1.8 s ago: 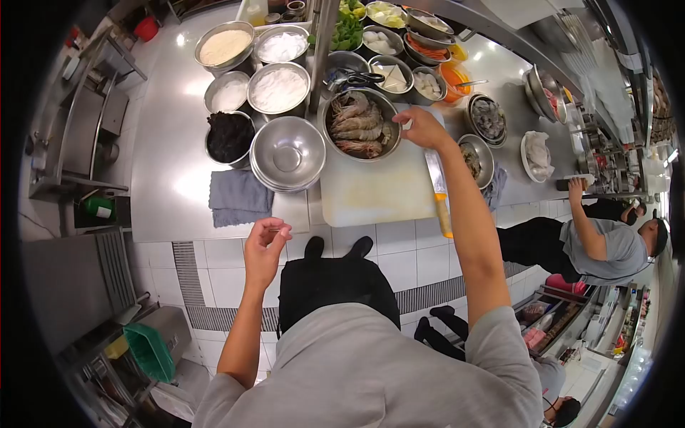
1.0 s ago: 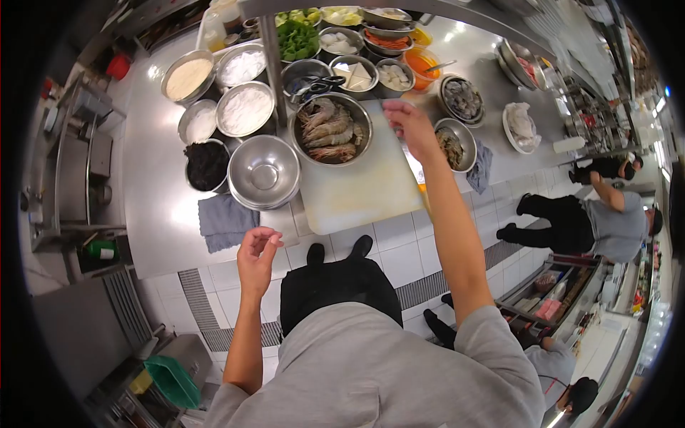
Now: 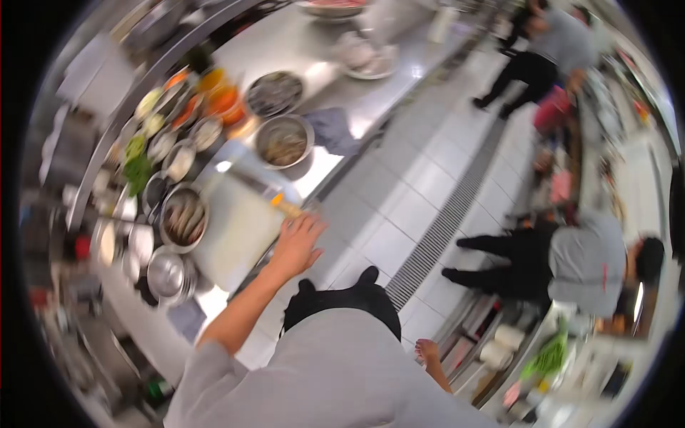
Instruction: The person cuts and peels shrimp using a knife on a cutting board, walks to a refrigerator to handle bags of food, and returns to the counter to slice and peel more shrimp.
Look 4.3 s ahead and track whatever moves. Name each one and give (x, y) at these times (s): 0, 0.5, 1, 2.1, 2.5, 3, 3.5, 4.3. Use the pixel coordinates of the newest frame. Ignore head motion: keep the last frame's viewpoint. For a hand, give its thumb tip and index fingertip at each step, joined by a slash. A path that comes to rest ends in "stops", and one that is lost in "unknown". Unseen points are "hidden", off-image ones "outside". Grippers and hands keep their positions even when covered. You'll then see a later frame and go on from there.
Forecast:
knife with yellow-orange handle: (270, 196) (248, 216) (289, 177) hidden hidden hidden hidden hidden
left hand: (318, 246)/(325, 224) (260, 263)/(269, 255) (370, 179)/(381, 171) (443, 106)/(436, 104) (510, 69)/(508, 68) (485, 89)/(483, 92) (519, 38)/(516, 37) (500, 38)/(498, 39)
right hand: (417, 340)/(414, 340) (466, 243)/(465, 245) (469, 226)/(470, 223) (518, 183)/(517, 185) (524, 176)/(523, 178) (552, 109)/(552, 111) (542, 115)/(540, 116) (542, 76)/(541, 77)

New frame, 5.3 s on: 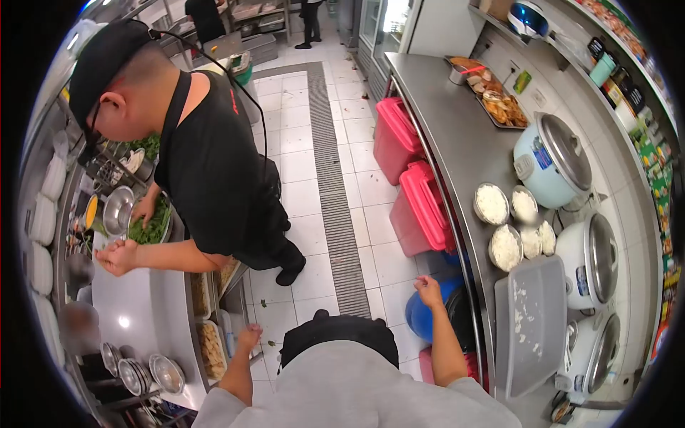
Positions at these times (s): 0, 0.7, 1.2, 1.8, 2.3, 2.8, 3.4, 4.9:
left hand: (260, 326)/(260, 326) (321, 337)/(314, 333) (296, 356)/(292, 352) (271, 373)/(267, 367) (281, 398)/(277, 392) (276, 372)/(278, 369) (401, 198)/(399, 196) (296, 140)/(294, 146)
right hand: (415, 281)/(417, 275) (430, 302)/(432, 297) (434, 317)/(434, 316) (397, 399)/(397, 401) (405, 374)/(406, 372) (415, 363)/(414, 363) (414, 315)/(412, 316) (347, 70)/(347, 72)

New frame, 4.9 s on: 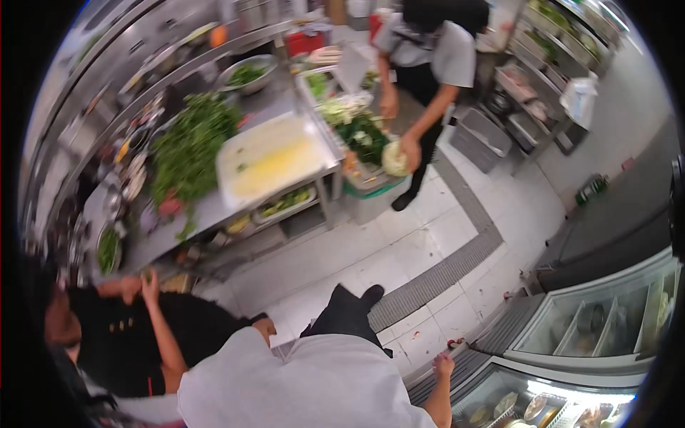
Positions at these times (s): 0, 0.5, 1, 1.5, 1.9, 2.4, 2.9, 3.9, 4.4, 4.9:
stainless steel refrigerator door: (615, 209) (615, 209) (615, 209) (615, 209) (615, 209) (632, 187) (623, 151) (630, 130) stops
plastic bag of pale pink meat: hidden hidden hidden hidden hidden hidden (651, 164) (655, 184) stops
second plastic bag of pale pink meat: hidden hidden hidden hidden hidden hidden (654, 171) (657, 189) stops
left hand: (276, 332)/(275, 329) (473, 213)/(470, 210) (420, 228)/(415, 230) (527, 152)/(524, 151) (594, 163)/(594, 165) (647, 176)/(646, 175) (625, 136)/(626, 139) (653, 190)/(659, 191) (658, 186)/(660, 186) (658, 179)/(659, 177)
right hand: (435, 352)/(436, 350) (450, 344)/(445, 345) (546, 261)/(545, 259) (568, 215)/(568, 218) (571, 204)/(571, 207) (578, 212)/(578, 217) (586, 205)/(586, 210) (655, 190)/(661, 192) stops

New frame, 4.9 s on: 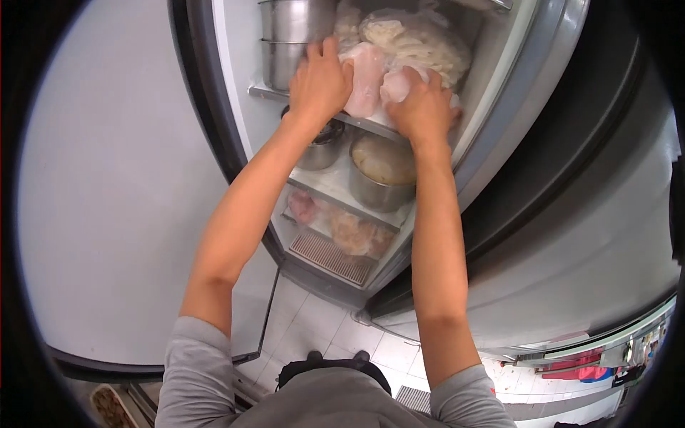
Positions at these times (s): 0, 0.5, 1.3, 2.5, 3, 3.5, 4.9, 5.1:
stainless steel refrigerator door: (112, 193) (112, 193) (112, 193) (163, 270) (236, 315) (349, 348) (357, 385) (368, 396)
left hand: (350, 61)/(333, 46) (375, 73)/(356, 56) (348, 118)/(341, 81) (205, 354)/(191, 353) (302, 365)/(272, 370) (385, 314)/(357, 309) (391, 317)/(378, 300) (369, 368)/(350, 359)
right hand: (396, 101)/(408, 69) (390, 99)/(407, 71) (391, 115)/(411, 81) (526, 414)/outside (372, 425)/(350, 417) (380, 341)/(370, 311) (342, 354)/(326, 342) outside

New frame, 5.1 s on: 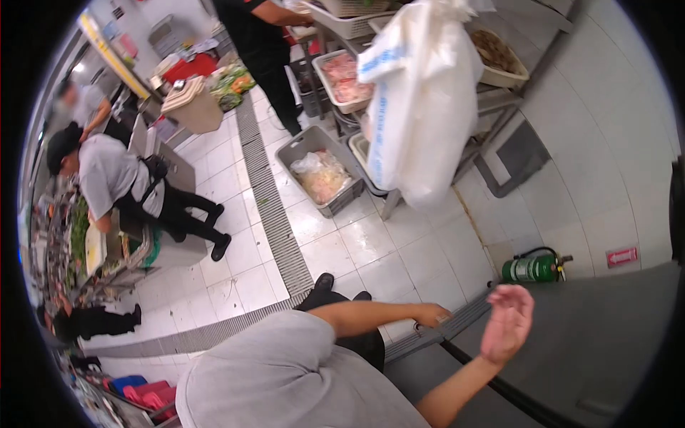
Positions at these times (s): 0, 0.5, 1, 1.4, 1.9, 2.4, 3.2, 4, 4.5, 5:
small white wad: hidden hidden (151, 231) (274, 175) hidden hidden hidden hidden hidden hidden
left hand: (432, 324)/(449, 312) (234, 289)/(229, 284) (263, 371)/(260, 370) (229, 359)/(225, 359) (292, 382)/(287, 382) (159, 375)/(161, 377) (147, 384)/(150, 385) (114, 394)/(117, 396) (89, 374)/(88, 374) (91, 376)/(92, 377)
right hand: (514, 312)/(518, 287) outside/(130, 411) (154, 232)/(153, 224) (272, 181)/(271, 171) (206, 268)/(206, 265) (188, 276)/(190, 273) (116, 334)/(117, 332) (107, 374)/(108, 375) (103, 358)/(104, 357) (94, 366)/(95, 366)

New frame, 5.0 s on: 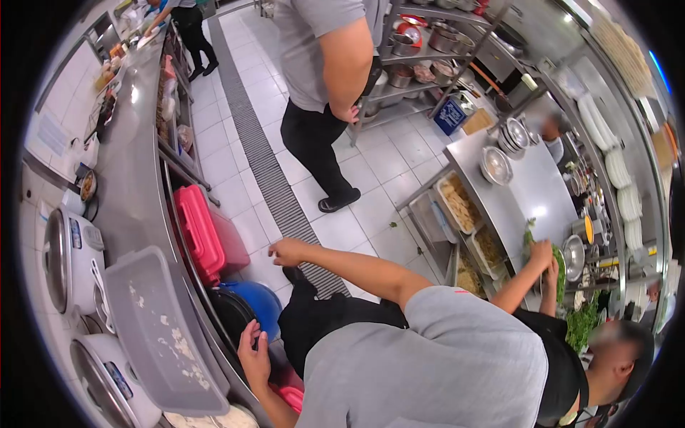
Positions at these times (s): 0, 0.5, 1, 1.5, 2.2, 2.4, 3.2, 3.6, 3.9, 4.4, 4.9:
left hand: (263, 331)/(253, 318) (202, 206)/(200, 197) (217, 131)/(216, 127) (186, 106)/(184, 105) (175, 68)/(173, 70) (171, 60)/(170, 62) (206, 4)/(207, 5) outside outside outside outside
right hand: (276, 261)/(272, 253) (141, 158)/(140, 157) (77, 139)/(75, 142) (115, 96)/(112, 99) (215, 77)/(216, 79) (214, 71)/(216, 72) (237, 24)/(241, 25) (242, 3)/(245, 4) outside outside outside

